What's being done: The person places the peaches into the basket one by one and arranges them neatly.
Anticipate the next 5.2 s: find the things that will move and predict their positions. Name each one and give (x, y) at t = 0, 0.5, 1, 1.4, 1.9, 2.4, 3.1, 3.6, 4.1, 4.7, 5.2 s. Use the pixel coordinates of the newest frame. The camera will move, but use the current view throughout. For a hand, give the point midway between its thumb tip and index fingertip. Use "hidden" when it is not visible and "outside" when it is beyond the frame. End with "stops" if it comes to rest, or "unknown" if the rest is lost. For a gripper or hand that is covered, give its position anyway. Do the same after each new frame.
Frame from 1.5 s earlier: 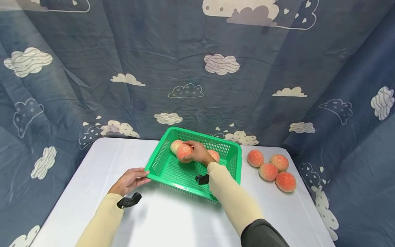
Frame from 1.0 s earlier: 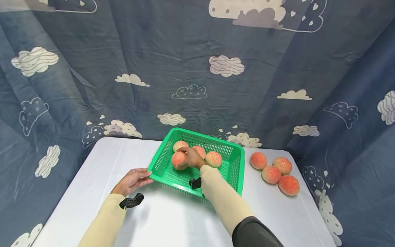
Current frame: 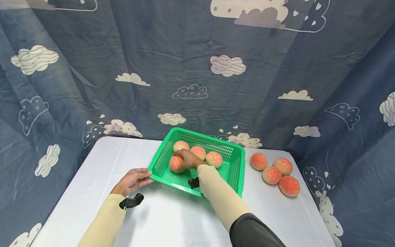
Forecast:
right hand: (181, 162) (184, 163) (181, 160) (181, 159) (185, 159) (194, 162) (217, 166) (236, 169) (262, 172) (289, 175) (294, 179)

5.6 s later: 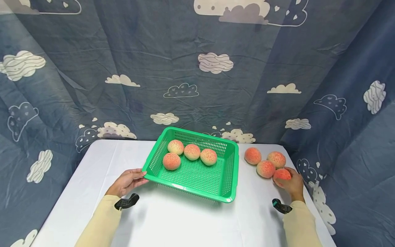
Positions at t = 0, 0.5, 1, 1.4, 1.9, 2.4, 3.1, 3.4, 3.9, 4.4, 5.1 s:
peach: (283, 178) (283, 178) (287, 175) (284, 170) (268, 165) (245, 158) (217, 153) (208, 154) (198, 156) (192, 159) (188, 164)
right hand: (286, 173) (287, 173) (291, 170) (287, 164) (270, 158) (248, 153) (221, 150) (212, 149) (200, 152) (195, 156) (191, 162)

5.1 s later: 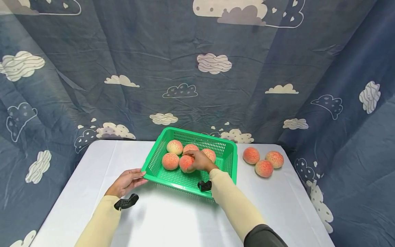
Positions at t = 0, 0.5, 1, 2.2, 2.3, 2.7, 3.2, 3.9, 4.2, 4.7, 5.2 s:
right hand: (190, 162) (190, 163) (190, 164) (205, 160) (206, 161) (217, 162) (237, 161) (264, 160) (268, 161) (266, 166) (265, 167)

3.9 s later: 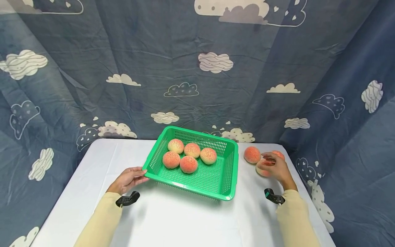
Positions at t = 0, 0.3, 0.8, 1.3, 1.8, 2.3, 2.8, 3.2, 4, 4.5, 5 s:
peach: (264, 167) (264, 167) (264, 168) (264, 168) (262, 168) (259, 165) (257, 161) (252, 159) (229, 158) (216, 159) (207, 164)
right hand: (265, 159) (269, 161) (267, 165) (266, 166) (266, 166) (263, 161) (261, 158) (255, 154) (232, 154) (219, 157) (210, 162)

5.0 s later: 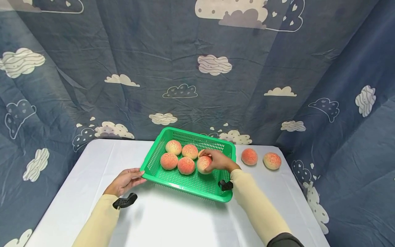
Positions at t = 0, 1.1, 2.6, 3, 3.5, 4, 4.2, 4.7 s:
peach: (205, 165) (203, 171) (206, 174) stops
right hand: (208, 164) (205, 170) (212, 166) (217, 163) (231, 155) (247, 150) (252, 150) (255, 151)

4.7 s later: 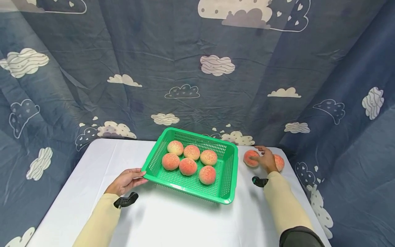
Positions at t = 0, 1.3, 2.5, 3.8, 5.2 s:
peach: (251, 158) (252, 158) (248, 162) (205, 164) (172, 174)
right hand: (258, 152) (257, 154) (251, 155) (208, 159) (176, 169)

